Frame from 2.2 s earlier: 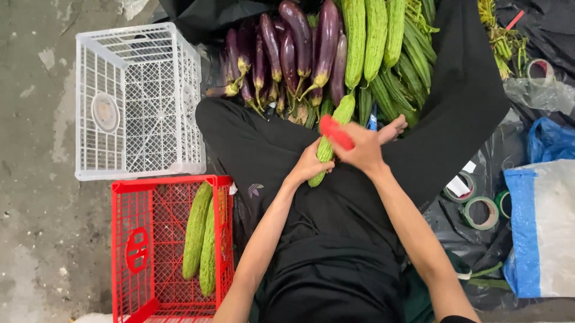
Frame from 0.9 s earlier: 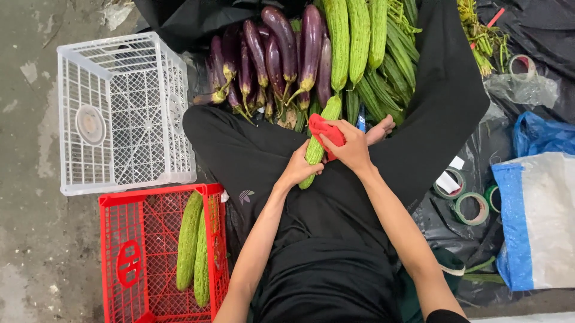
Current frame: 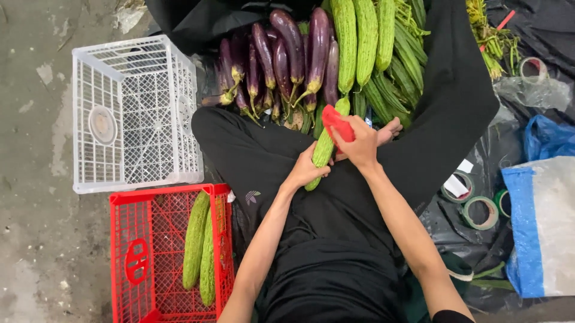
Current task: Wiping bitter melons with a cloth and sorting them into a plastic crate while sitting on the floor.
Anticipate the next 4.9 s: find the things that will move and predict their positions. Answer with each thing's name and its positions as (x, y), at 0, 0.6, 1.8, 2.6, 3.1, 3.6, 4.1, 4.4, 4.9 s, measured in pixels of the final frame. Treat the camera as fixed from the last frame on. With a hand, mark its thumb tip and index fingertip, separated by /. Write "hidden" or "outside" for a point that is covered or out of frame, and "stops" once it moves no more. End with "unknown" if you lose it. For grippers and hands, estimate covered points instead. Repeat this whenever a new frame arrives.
red cloth: (337, 124) (334, 122) (321, 147) (322, 131) (324, 131) (330, 127) (333, 126) (326, 136) (322, 139)
left hand: (329, 169)/(330, 149) (327, 169)/(324, 144) (326, 168)/(325, 154) (323, 162)/(320, 139) (327, 159)/(318, 136) (330, 155)/(316, 133) (332, 165)/(315, 128) (325, 159)/(313, 131) (328, 164)/(316, 137)
right hand: (331, 129)/(338, 120) (326, 127)/(336, 119) (318, 155)/(322, 141) (319, 139)/(320, 125) (326, 138)/(322, 124) (332, 137)/(325, 124) (334, 134)/(330, 120) (327, 147)/(323, 133) (325, 148)/(320, 135)

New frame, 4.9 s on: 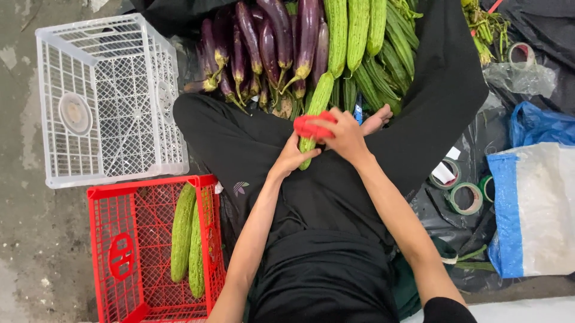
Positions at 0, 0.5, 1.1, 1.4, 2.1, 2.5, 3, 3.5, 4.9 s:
red cloth: (314, 126) (325, 112) (317, 122) (327, 111) (319, 124) (315, 126) (321, 123) (323, 116) (299, 141)
left hand: (321, 152)/(307, 123) (320, 155)/(308, 118) (316, 153)/(304, 122) (318, 153)/(307, 117) (320, 152)/(304, 123) (316, 151)/(304, 117) (318, 153)/(311, 123) (303, 128)/(306, 120) (266, 125)/(302, 124)
right hand: (317, 135)/(312, 122) (329, 123)/(322, 108) (316, 133)/(314, 121) (325, 117)/(324, 103) (319, 133)/(318, 120) (314, 134)/(314, 122) (320, 132)/(319, 122) (321, 125)/(321, 110) (294, 152)/(289, 140)

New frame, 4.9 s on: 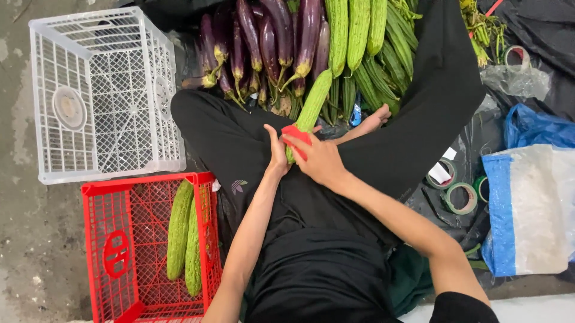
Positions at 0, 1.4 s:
red cloth: (296, 140) (320, 92)
left hand: (263, 123)/(299, 123) (292, 113)/(307, 125)
right hand: (292, 151)/(286, 139) (316, 99)/(313, 89)

